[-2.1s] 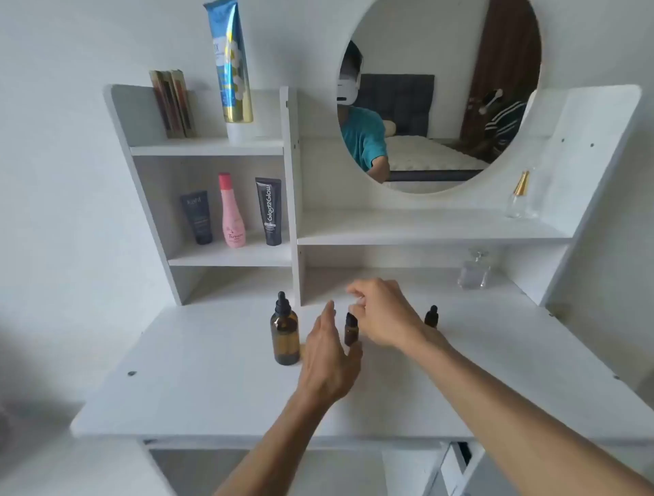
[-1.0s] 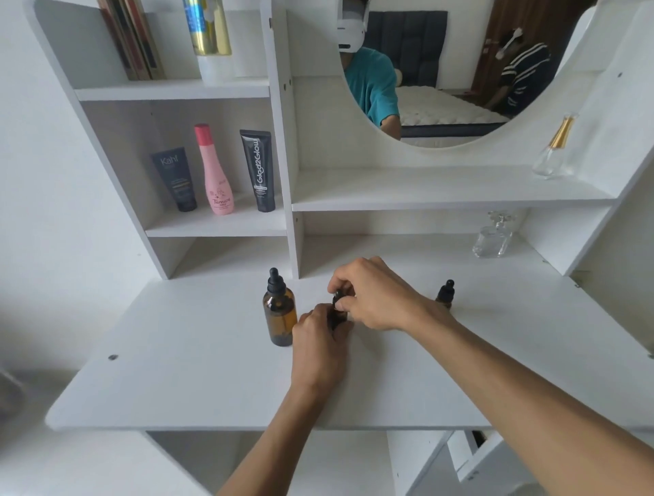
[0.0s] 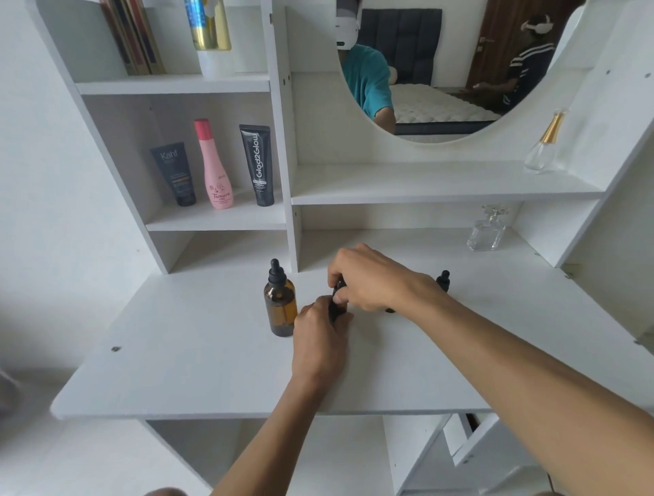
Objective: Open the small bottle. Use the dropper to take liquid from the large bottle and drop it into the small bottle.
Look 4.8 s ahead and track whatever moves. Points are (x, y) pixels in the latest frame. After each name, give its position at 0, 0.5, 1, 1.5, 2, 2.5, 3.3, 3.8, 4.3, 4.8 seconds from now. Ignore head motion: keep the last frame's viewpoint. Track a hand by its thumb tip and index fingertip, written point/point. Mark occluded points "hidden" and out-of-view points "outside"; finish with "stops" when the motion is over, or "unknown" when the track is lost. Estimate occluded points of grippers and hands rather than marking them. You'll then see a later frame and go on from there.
small black dropper cap: (340, 285) (386, 294) (382, 319) stops
left hand: (343, 311)/(340, 308) (344, 311)/(340, 309) (345, 312)/(337, 301) (346, 315)/(334, 299) (333, 336)/(322, 321) (305, 308)/(273, 283) (298, 303)/(282, 284) stops
right hand: (338, 296)/(333, 283) (381, 294)/(377, 291) (376, 318)/(382, 310) (373, 322)/(386, 307) (357, 310)/(376, 302) (263, 277)/(279, 254) (273, 278)/(268, 259) (269, 279)/(274, 263) (262, 281)/(274, 261) (274, 276)/(267, 259)

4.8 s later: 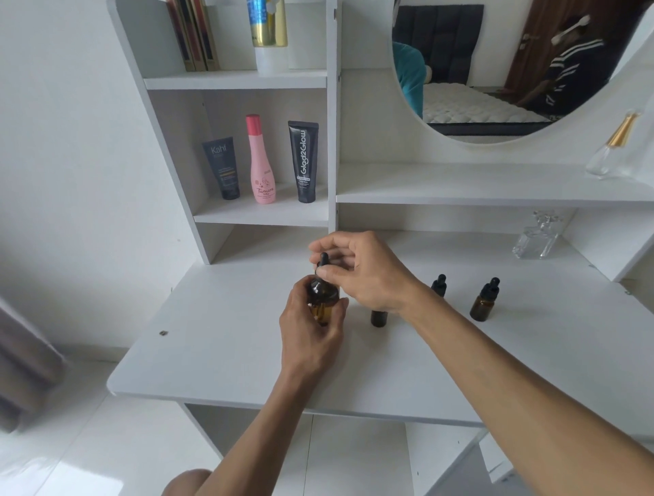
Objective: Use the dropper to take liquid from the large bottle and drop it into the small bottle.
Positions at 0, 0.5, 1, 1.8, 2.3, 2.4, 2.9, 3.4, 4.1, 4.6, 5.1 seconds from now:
large black dropper with long glass pipette: (324, 266) (323, 266) (323, 264) (326, 221) (325, 239) (323, 246) (325, 238) (342, 209) (420, 226) (409, 240) (406, 243)
right hand: (318, 272)/(312, 255) (323, 275)/(314, 259) (313, 276)/(312, 258) (321, 198)/(318, 203) (318, 216)/(322, 230) (316, 224)/(321, 237) (318, 215)/(320, 223) (341, 179)/(339, 183) (422, 199)/(416, 205) (409, 214)/(404, 220) (406, 217)/(403, 225)

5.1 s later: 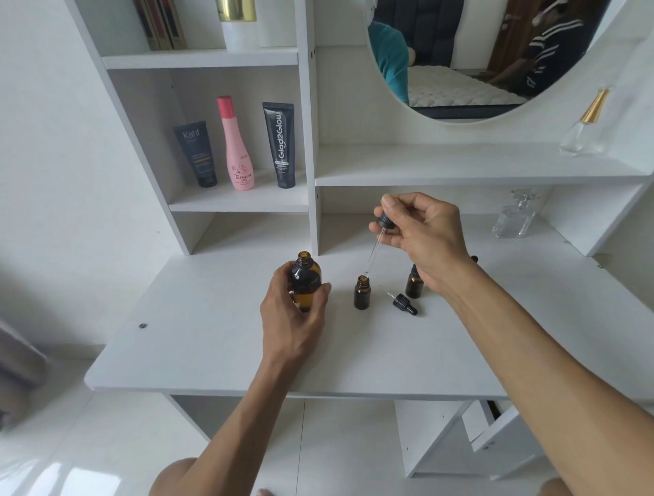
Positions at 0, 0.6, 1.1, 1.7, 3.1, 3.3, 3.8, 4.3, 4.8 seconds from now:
large black dropper with long glass pipette: (385, 224) (382, 224) (378, 222) (323, 184) (302, 238) (302, 239) (310, 203) (367, 192) (386, 219)
right hand: (384, 197)/(381, 206) (378, 199)/(378, 211) (375, 196)/(375, 209) (318, 151)/(320, 163) (290, 216)/(296, 228) (290, 218)/(295, 228) (303, 176)/(305, 182) (366, 161)/(364, 170) (385, 189)/(384, 198)

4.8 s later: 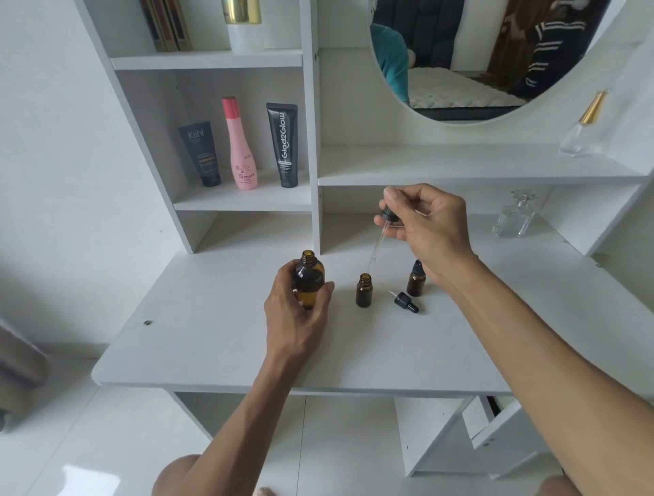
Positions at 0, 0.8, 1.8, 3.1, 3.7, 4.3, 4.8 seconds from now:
large black dropper with long glass pipette: (388, 218) (382, 224) (377, 222) (323, 194) (309, 219) (307, 236) (313, 216)
right hand: (388, 189)/(386, 197) (378, 198)/(378, 208) (371, 196)/(376, 209) (319, 161)/(323, 173) (296, 190)/(304, 205) (294, 213)/(303, 226) (302, 189)/(310, 197)

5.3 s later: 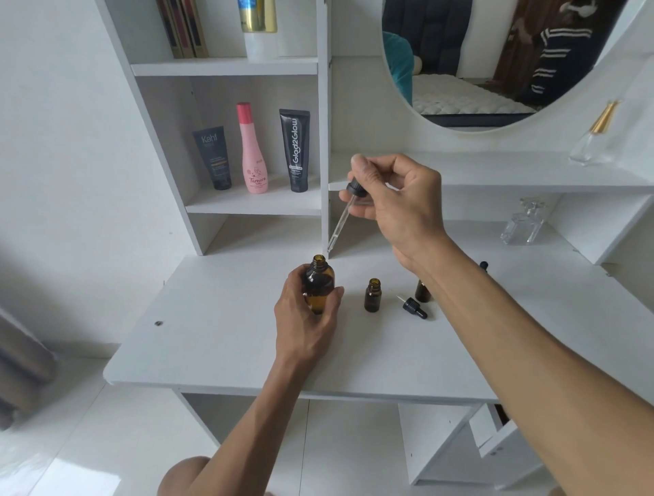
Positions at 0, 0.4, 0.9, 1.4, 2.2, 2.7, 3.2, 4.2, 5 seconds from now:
large black dropper with long glass pipette: (356, 192) (392, 206) (404, 225) (397, 229) (394, 230) (392, 230) (392, 230) (345, 195) (325, 225)
right hand: (356, 159)/(357, 172) (392, 174)/(392, 184) (405, 195)/(405, 207) (394, 202)/(397, 214) (390, 204)/(394, 219) (387, 202)/(392, 217) (388, 202)/(392, 216) (344, 160)/(347, 176) (313, 197)/(322, 210)

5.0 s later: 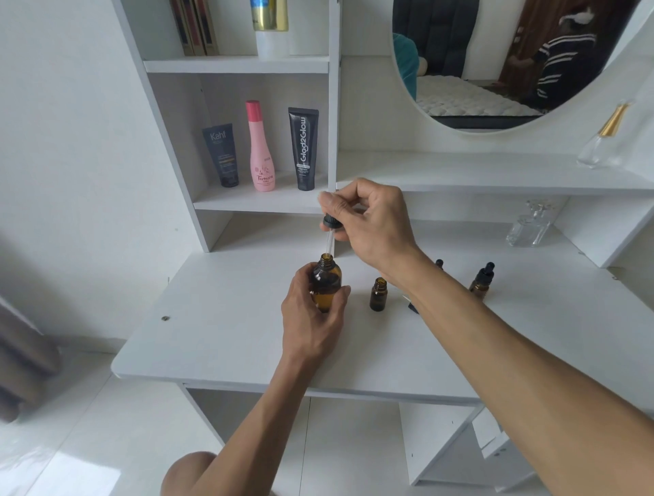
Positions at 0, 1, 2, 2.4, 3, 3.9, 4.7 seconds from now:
large black dropper with long glass pipette: (333, 223) (332, 227) (386, 194) (420, 221) (415, 229) (406, 231) (398, 229)
right hand: (322, 195)/(330, 208) (321, 201)/(329, 212) (388, 162)/(388, 176) (425, 190)/(425, 205) (417, 199)/(419, 213) (406, 203)/(408, 220) (392, 200)/(397, 216)

